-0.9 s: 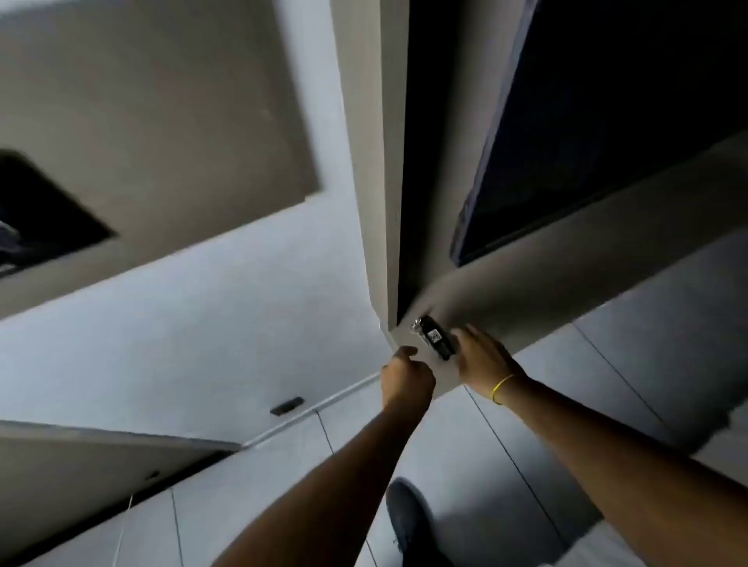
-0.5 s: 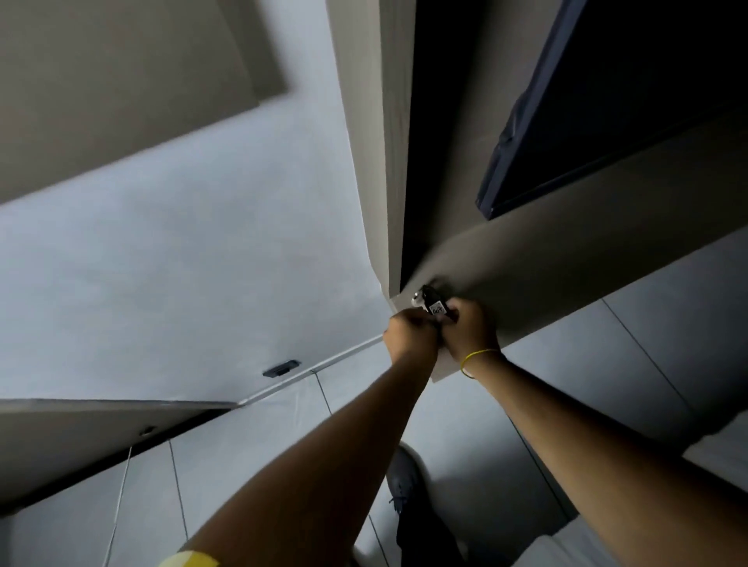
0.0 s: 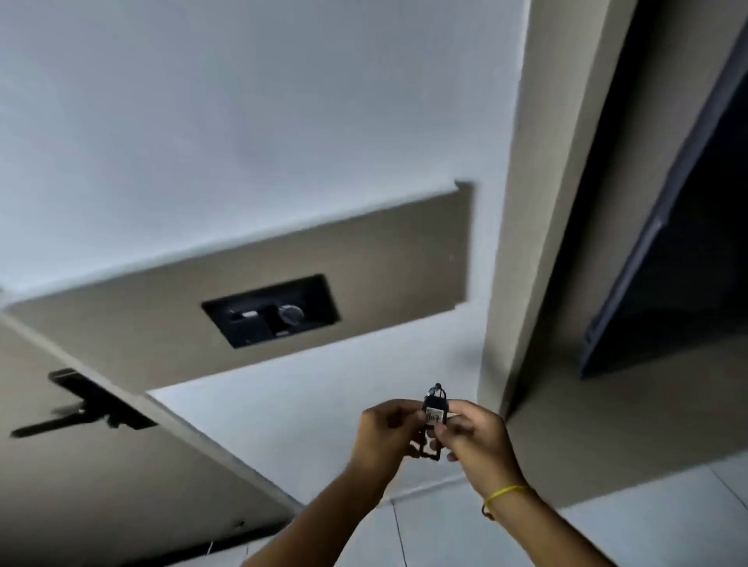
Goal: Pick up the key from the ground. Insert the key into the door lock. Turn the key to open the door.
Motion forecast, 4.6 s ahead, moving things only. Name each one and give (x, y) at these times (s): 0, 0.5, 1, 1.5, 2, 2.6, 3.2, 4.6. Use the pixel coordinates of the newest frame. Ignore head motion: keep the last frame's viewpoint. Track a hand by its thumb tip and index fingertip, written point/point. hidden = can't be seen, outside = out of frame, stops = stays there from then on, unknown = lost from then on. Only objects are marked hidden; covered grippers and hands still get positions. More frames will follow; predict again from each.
black key bunch with white label and metal ring: (434, 417) (232, 270) (233, 283) (235, 284) (243, 301) (234, 288) (230, 256) (245, 301)
left hand: (420, 423)/(431, 423) (205, 281)/(201, 253) (207, 281)/(215, 267) (212, 281)/(217, 270) (219, 296)/(225, 288) (203, 271)/(211, 272) (196, 253)/(204, 250) (216, 305)/(225, 301)
right hand: (440, 434)/(430, 420) (242, 271)/(237, 256) (244, 277)/(243, 275) (245, 277)/(229, 263) (248, 286)/(242, 280) (237, 271)/(234, 268) (233, 236)/(226, 232) (254, 286)/(249, 286)

